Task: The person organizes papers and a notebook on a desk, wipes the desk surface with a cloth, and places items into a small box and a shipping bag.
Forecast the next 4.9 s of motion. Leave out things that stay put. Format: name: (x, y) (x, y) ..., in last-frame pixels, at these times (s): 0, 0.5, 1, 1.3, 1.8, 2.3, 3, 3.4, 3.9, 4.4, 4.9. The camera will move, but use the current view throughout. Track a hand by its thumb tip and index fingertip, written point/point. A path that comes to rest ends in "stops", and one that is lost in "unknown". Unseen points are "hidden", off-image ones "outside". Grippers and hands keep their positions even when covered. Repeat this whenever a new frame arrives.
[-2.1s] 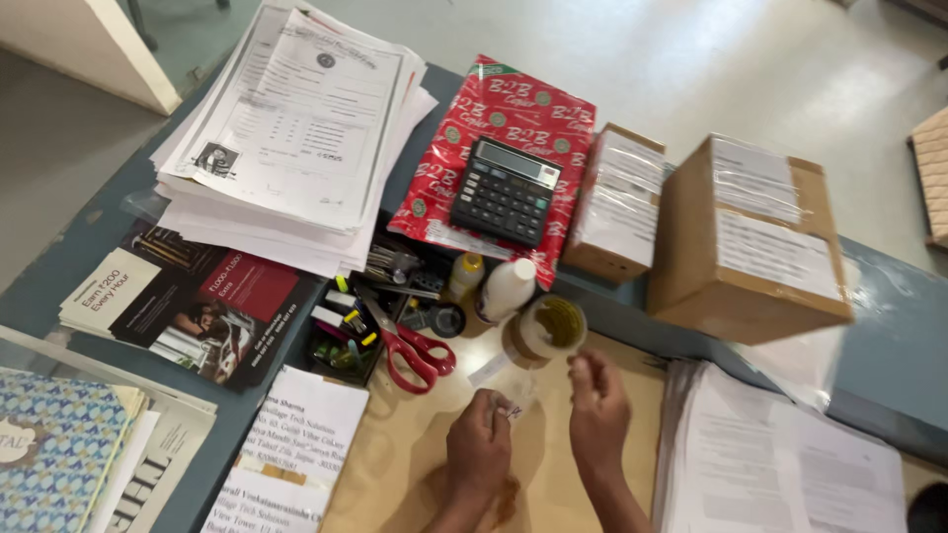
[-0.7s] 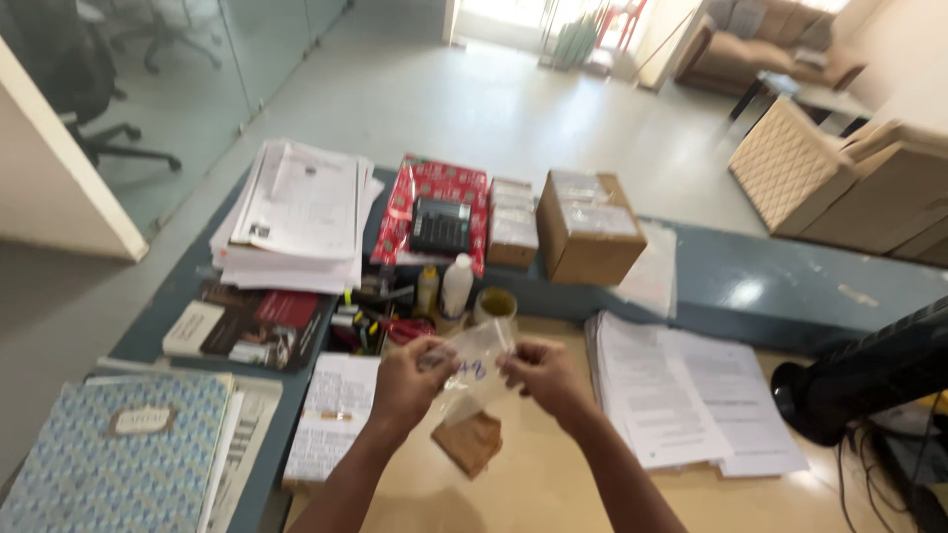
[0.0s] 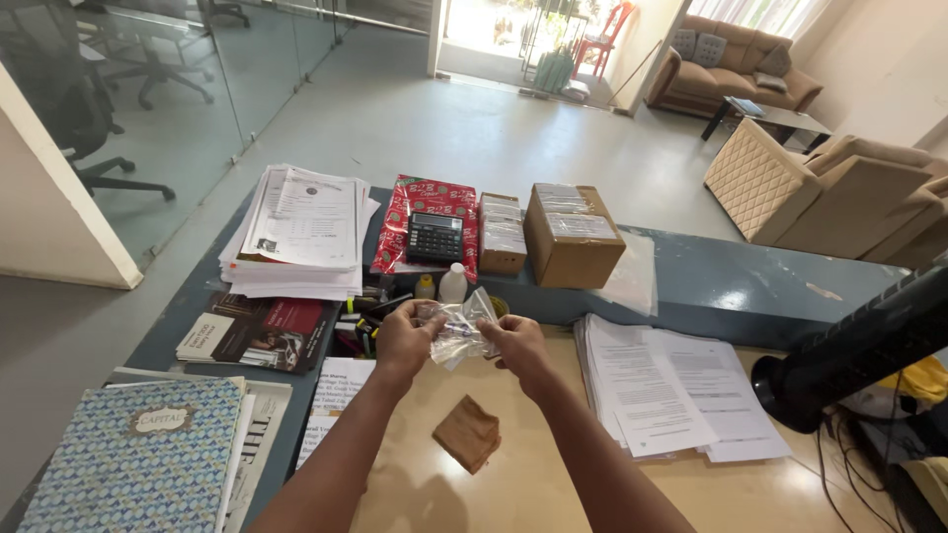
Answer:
small clear plastic bag with blue number: (461, 329) (460, 331) (464, 371) (466, 369) (478, 353) (467, 337) (455, 337) (454, 338) (461, 362) (461, 367) (463, 374)
left hand: (444, 318)/(438, 309) (439, 317)/(430, 309) (490, 313)/(468, 318) (487, 334)/(469, 330) (472, 348)/(462, 340) (457, 330)/(445, 323) (432, 336)/(429, 321) (431, 345)/(428, 333) (440, 368)/(433, 350) (441, 371)/(432, 353) (443, 377)/(432, 361)
right hand: (479, 322)/(486, 340) (480, 331)/(483, 336) (467, 343)/(474, 352) (463, 352)/(477, 354) (483, 347)/(493, 345) (479, 340)/(477, 334) (480, 335)/(481, 324) (479, 340)/(481, 324) (488, 363)/(488, 345) (487, 367)/(490, 350) (488, 373)/(492, 355)

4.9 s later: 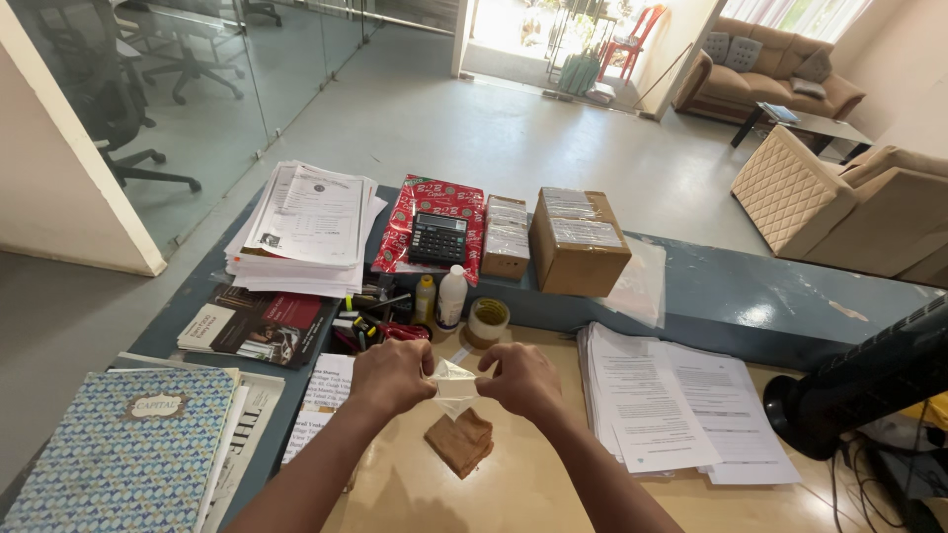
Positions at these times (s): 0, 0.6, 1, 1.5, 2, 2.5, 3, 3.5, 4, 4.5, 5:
small clear plastic bag with blue number: (455, 386) (454, 392) (452, 395) (450, 399) (454, 397) (468, 401) (475, 414) (434, 421) (440, 422) (424, 436) (415, 442)
left hand: (433, 389)/(424, 373) (432, 394)/(422, 380) (429, 399)/(419, 384) (428, 402)/(416, 388) (429, 398)/(423, 384) (471, 386)/(462, 361) (456, 386)/(442, 380) (446, 370)/(423, 371) (444, 390)/(432, 386) (435, 388)/(419, 390) (424, 396)/(411, 400)
right hand: (479, 387)/(485, 368) (478, 392)/(484, 375) (477, 395)/(483, 378) (473, 400)/(481, 381) (478, 395)/(484, 375) (478, 390)/(477, 381) (475, 392)/(475, 389) (446, 393)/(449, 391) (443, 396)/(446, 389) (440, 406)/(445, 401) (436, 417)/(438, 422)

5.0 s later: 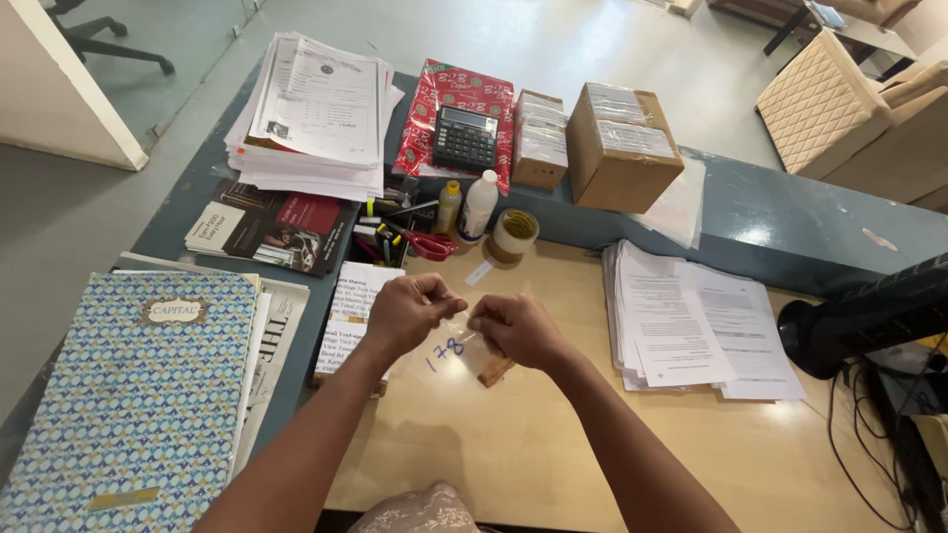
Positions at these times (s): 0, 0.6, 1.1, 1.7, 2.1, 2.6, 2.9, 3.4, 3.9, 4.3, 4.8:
small clear plastic bag with blue number: (455, 346) (471, 311) (463, 295) (509, 309) (518, 269) (526, 237) (530, 220) hidden hidden hidden hidden
folded brown cloth: (490, 363) (490, 363) (490, 363) (490, 363) (490, 363) (490, 363) (490, 363) (490, 363) (474, 342) (475, 336) (473, 333)
red-handled scissors: (425, 243) (425, 243) (425, 243) (425, 243) (425, 243) (425, 243) (425, 243) (425, 243) (426, 234) (356, 175) (362, 177)
left hand: (465, 303)/(450, 306) (464, 310)/(457, 311) (462, 287)/(455, 279) (467, 288)/(454, 297) (450, 280)/(439, 287) (422, 259)/(407, 261) (438, 236)/(425, 224) (434, 241)/(430, 226) (435, 243)/(438, 234) (369, 170)/(357, 164) (413, 182)/(391, 143)
right hand: (476, 324)/(477, 328) (491, 305)/(484, 292) (454, 318)/(467, 262) (497, 298)/(507, 314) (508, 274)/(502, 288) (527, 237)/(521, 241) (532, 215)/(541, 209) (518, 223)/(524, 205) (472, 359)/(476, 329) (471, 365)/(476, 318) (474, 360)/(475, 316)

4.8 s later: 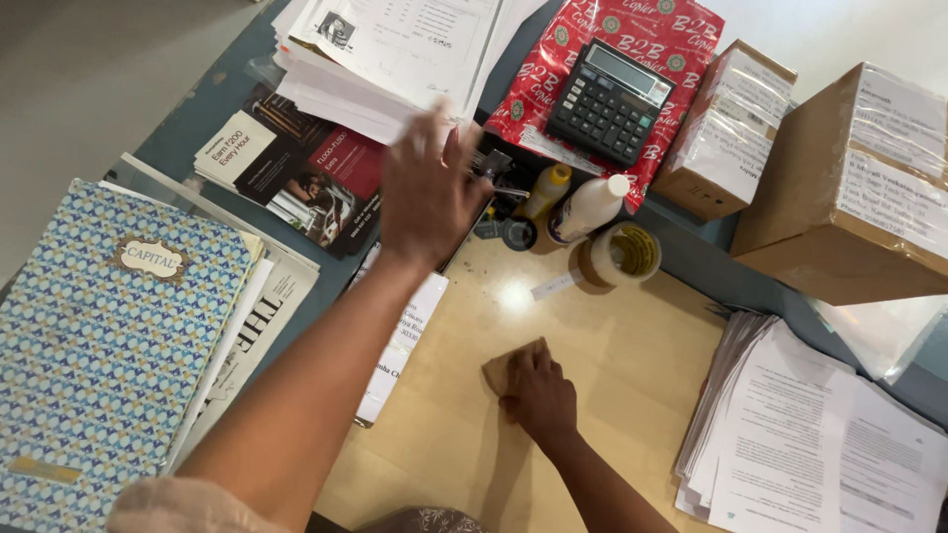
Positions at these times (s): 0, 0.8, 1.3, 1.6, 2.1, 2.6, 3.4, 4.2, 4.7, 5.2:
folded brown cloth: (515, 373) (487, 272) (478, 260) (483, 305) (450, 355) stops
small grey and black tape dispenser: (510, 232) (510, 232) (510, 232) (510, 232) (502, 251) (512, 237) (417, 215) stops
left hand: (495, 188)/(478, 126) (435, 296)/(418, 260) (432, 301)/(418, 262) (431, 302)/(415, 264) (439, 312)/(426, 259) (435, 308)/(411, 248) (423, 301)/(383, 240) (427, 302)/(391, 239) stops
right hand: (505, 403)/(527, 349) (514, 290)/(508, 265) (504, 278)/(489, 265) (507, 298)/(505, 268) (507, 269)/(518, 259) (526, 228)/(526, 220) (518, 183)/(528, 169) (492, 264)/(503, 240) (484, 245)/(496, 212) (495, 237)/(501, 228)

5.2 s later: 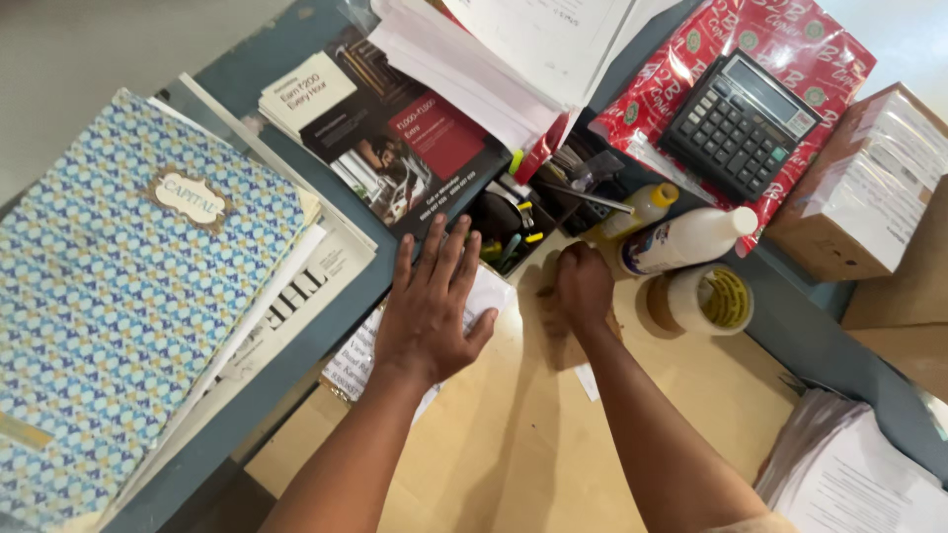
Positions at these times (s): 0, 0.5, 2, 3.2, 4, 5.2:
folded brown cloth: (570, 332) (570, 332) (568, 334) (554, 289) (584, 360) (523, 318)
thin dark pencil: hidden (554, 270) (570, 152) stops
left hand: (492, 308)/(473, 230) (493, 313)/(479, 237) (489, 315)/(471, 237) (478, 348)/(485, 268) (473, 361)/(481, 287) (455, 367)/(455, 301)
right hand: (561, 255)/(568, 247) (590, 240)/(588, 245) (582, 314)/(593, 294) (578, 316)/(570, 279) (595, 364)/(581, 333) (505, 336)/(512, 303)

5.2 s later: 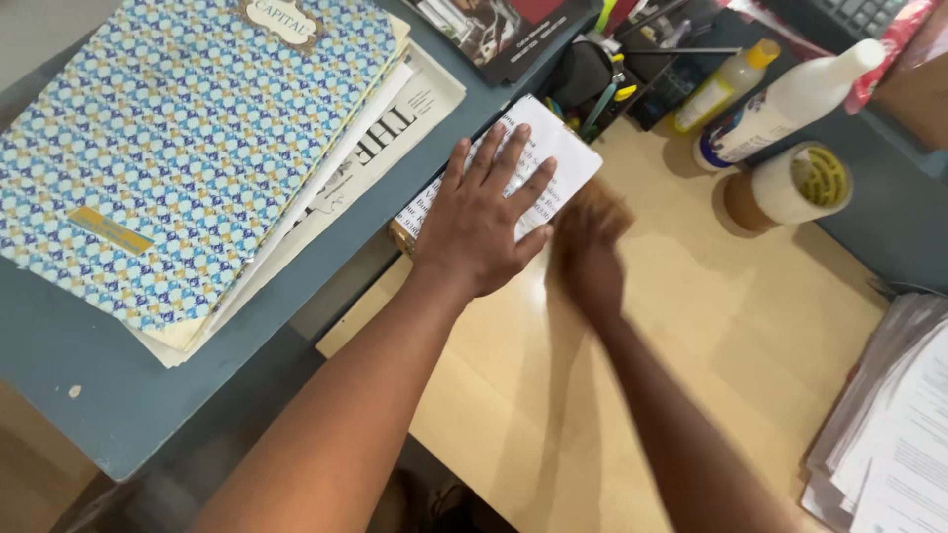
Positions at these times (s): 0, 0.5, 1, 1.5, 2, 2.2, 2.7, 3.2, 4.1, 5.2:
folded brown cloth: (595, 215) (550, 292) (529, 408) (793, 261) (455, 405) (607, 365) (485, 509) (824, 419) (916, 293) (599, 226)
left hand: (546, 230)/(549, 162) (542, 231)/(546, 161) (553, 236)/(555, 168) (561, 234)/(567, 162) (567, 237)/(572, 166) (560, 246)/(569, 178) (572, 244)/(580, 174) (570, 245)/(579, 176) (557, 243)/(566, 170) (559, 245)/(565, 174)
right hand: (566, 246)/(576, 211) (580, 307)/(571, 287) (542, 383)/(536, 357) (783, 283)/(795, 255) (479, 428)/(448, 402) (647, 388)/(630, 360) (541, 475)/(538, 453) (813, 441)/(824, 404) (887, 318)/(901, 299) (586, 251)/(575, 219)

